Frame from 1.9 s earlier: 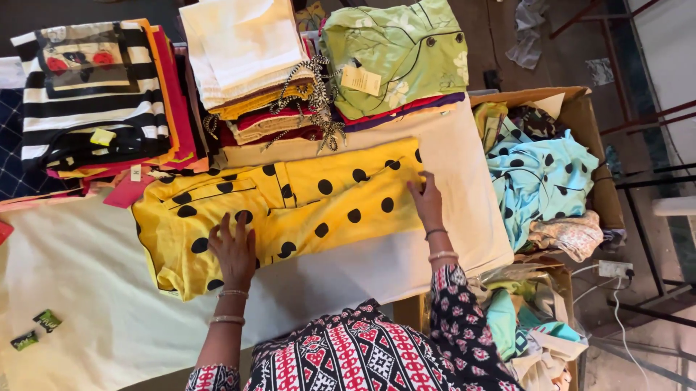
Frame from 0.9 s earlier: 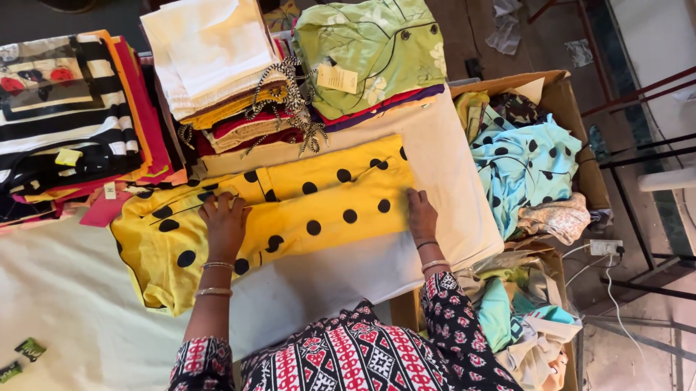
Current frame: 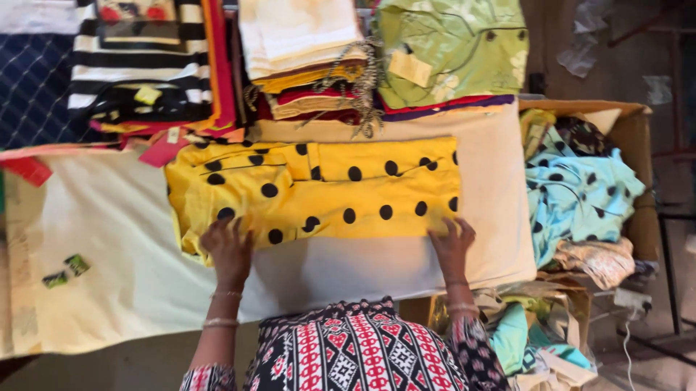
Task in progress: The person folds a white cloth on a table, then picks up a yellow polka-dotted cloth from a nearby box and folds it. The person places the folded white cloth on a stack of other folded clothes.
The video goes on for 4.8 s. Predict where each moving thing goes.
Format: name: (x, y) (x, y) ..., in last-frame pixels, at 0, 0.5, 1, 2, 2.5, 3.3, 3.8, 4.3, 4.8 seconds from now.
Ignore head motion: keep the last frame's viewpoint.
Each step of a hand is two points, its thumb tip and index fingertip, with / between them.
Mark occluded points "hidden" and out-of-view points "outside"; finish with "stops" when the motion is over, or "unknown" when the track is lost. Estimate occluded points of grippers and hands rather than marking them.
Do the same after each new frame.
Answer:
left hand: (252, 233)/(239, 219) (205, 253)/(198, 252) (209, 252)/(201, 253) (197, 237)/(192, 230) (220, 189)/(207, 190) (220, 182)/(214, 183) (292, 244)/(295, 231) (215, 238)/(201, 222) (205, 239)/(204, 228)
right hand: (431, 231)/(445, 216) (453, 238)/(450, 232) (446, 227)/(445, 224) (271, 179)/(262, 157) (298, 231)/(294, 201) (299, 234)/(295, 204) (311, 217)/(304, 199) (248, 196)/(245, 169) (304, 202)/(296, 183)

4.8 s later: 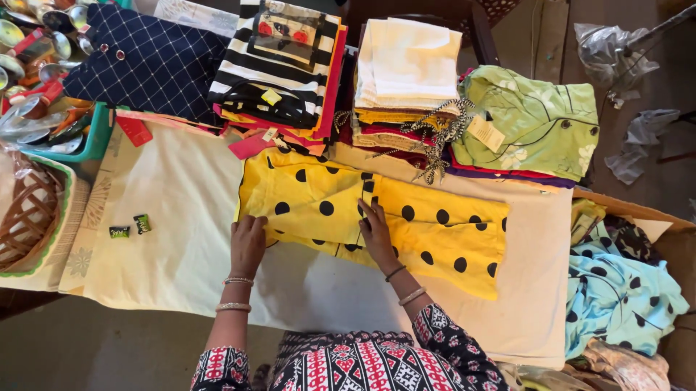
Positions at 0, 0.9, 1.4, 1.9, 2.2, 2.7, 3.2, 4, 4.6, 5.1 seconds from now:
yellow polka-dotted garment: (370, 217) (366, 219) (359, 218) (359, 210) (359, 208) (356, 210) (360, 210) (349, 209) (326, 209) (311, 207)
left hand: (263, 232)/(266, 222) (241, 245)/(248, 237) (245, 251)/(248, 242) (330, 238)/(329, 216) (380, 237)/(378, 207) (381, 239)/(379, 208) (380, 239)/(379, 208) (378, 231)/(378, 210) (328, 218)/(319, 194) (260, 194)/(257, 179)
right hand: (360, 222)/(359, 203) (413, 268)/(422, 245) (455, 273)/(470, 256) (468, 249)/(492, 245) (472, 236)/(499, 237) (477, 236)/(495, 230) (487, 237)/(507, 219) (447, 221)/(460, 200) (340, 243)/(336, 230) (373, 243)/(373, 227)

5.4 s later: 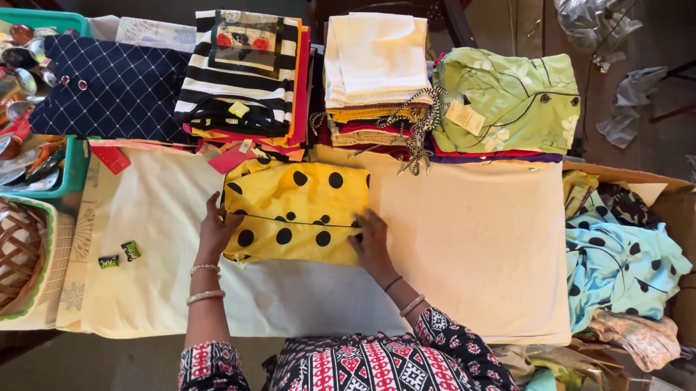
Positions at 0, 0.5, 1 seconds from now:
left hand: (240, 218)/(217, 193) (300, 251)/(293, 216) (265, 240)/(272, 216)
right hand: (349, 238)/(357, 216) (348, 228)/(360, 201) (362, 235)/(348, 208)

